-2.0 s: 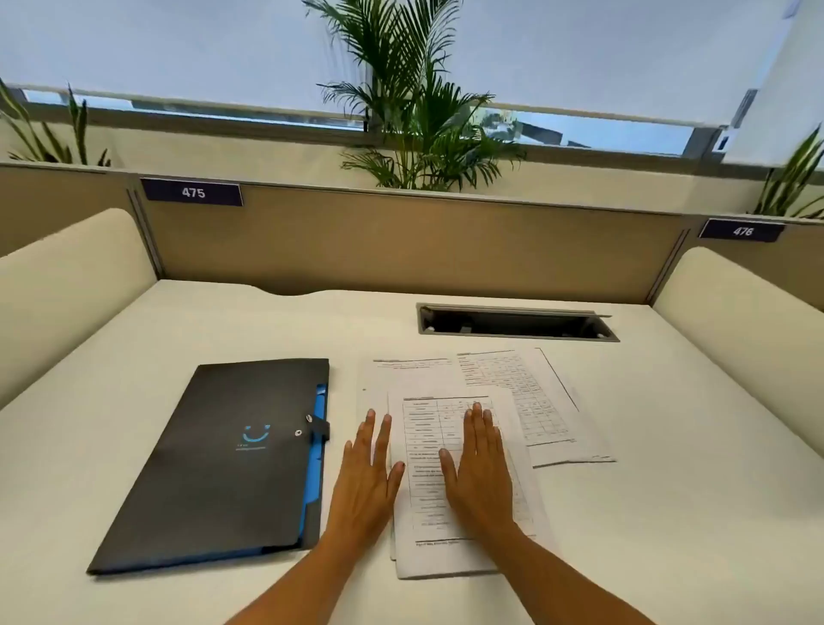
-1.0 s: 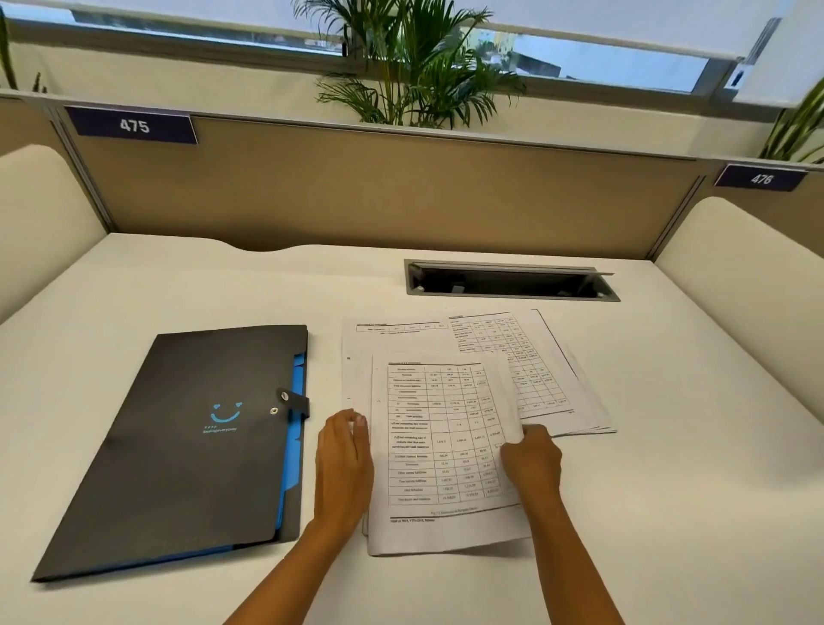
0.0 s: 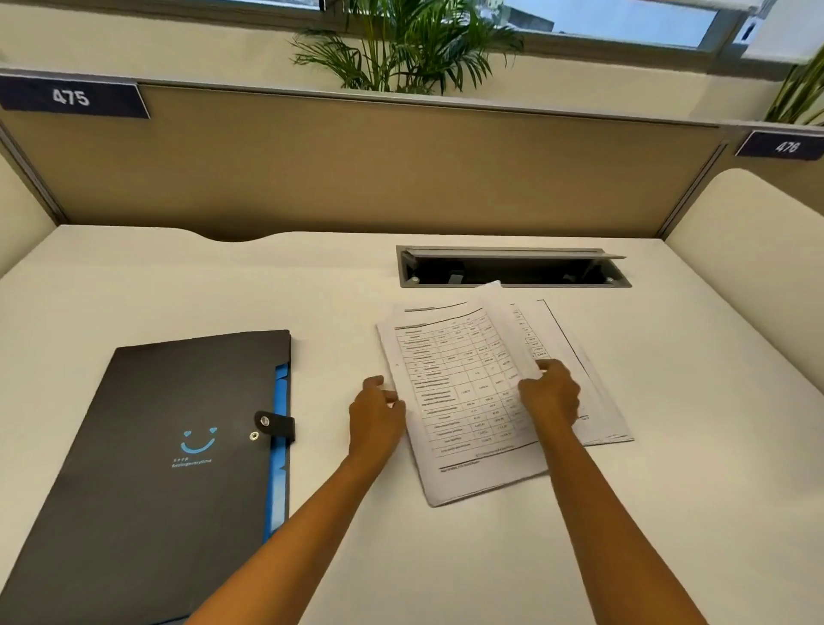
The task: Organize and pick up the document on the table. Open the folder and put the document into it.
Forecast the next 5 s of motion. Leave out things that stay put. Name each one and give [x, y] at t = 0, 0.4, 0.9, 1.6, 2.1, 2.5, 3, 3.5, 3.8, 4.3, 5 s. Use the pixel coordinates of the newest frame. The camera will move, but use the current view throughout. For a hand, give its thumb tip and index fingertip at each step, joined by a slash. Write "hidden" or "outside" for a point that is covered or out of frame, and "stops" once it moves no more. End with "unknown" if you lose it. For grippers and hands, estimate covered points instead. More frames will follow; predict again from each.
stack of printed papers: [466, 389] [510, 389] [480, 395] [428, 295] [435, 329] [430, 345] [428, 355] [388, 372] [342, 367] [368, 369] [401, 390]
left hand: [399, 398]/[383, 380] [469, 405]/[452, 368] [431, 391]/[408, 368] [355, 321]/[337, 308] [334, 316]/[333, 308] [335, 342]/[334, 332] [329, 371]/[339, 362] [294, 372]/[312, 371] [257, 382]/[272, 373] [237, 382]/[269, 382] [267, 466]/[207, 448]
right hand: [525, 383]/[536, 369] [587, 383]/[605, 373] [538, 393]/[558, 390] [503, 349]/[512, 342] [513, 344]/[511, 335] [511, 369]/[503, 354] [499, 393]/[489, 379] [464, 409]/[453, 384] [431, 434]/[424, 408] [432, 426]/[427, 398] [451, 445]/[452, 426]

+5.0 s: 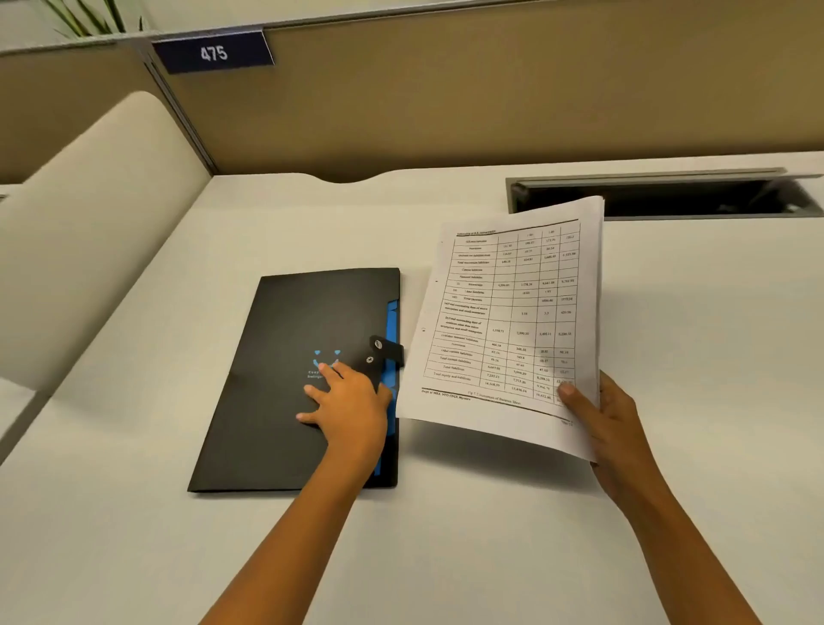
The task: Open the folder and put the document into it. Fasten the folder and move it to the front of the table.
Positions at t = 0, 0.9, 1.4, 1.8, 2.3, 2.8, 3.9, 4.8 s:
stack of printed papers: [510, 322] [463, 303] [412, 327] [385, 331] [376, 334] [382, 353] hidden hidden
black folder with blue smiley and dividers: [309, 371] [315, 362] [315, 361] [330, 364] [336, 366] [349, 373] [351, 387] [351, 390]
left hand: [382, 383]/[334, 362] [282, 328]/[285, 366] [288, 333]/[294, 367] [297, 339]/[304, 368] [293, 342]/[301, 374] [312, 347]/[314, 384] [412, 398]/[381, 353] [405, 406]/[374, 376]
right hand: [562, 381]/[564, 362] [523, 367]/[523, 335] [461, 370]/[460, 341] [392, 363]/[393, 343] [374, 375]/[373, 378] [381, 369]/[377, 351] [457, 367]/[476, 340] [420, 422]/[412, 372]

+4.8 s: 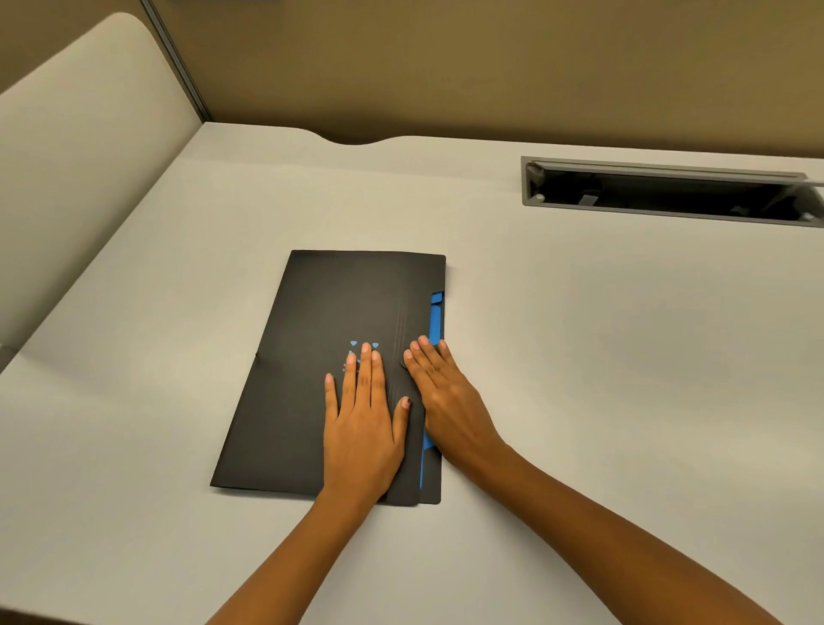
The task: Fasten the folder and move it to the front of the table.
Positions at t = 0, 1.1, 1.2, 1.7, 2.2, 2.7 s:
black folder with blue smiley and dividers: [348, 369] [341, 376] [344, 373] [392, 280] [455, 172] [458, 192]
left hand: [405, 391]/[372, 356] [267, 370]/[238, 371] [253, 370]/[247, 377] [315, 290]/[292, 280] [385, 180]/[369, 175] [396, 194]/[380, 191]
right hand: [416, 406]/[412, 355] [441, 403]/[444, 372] [447, 396]/[445, 368] [500, 299]/[495, 276] [540, 192]/[540, 175] [530, 204]/[530, 194]

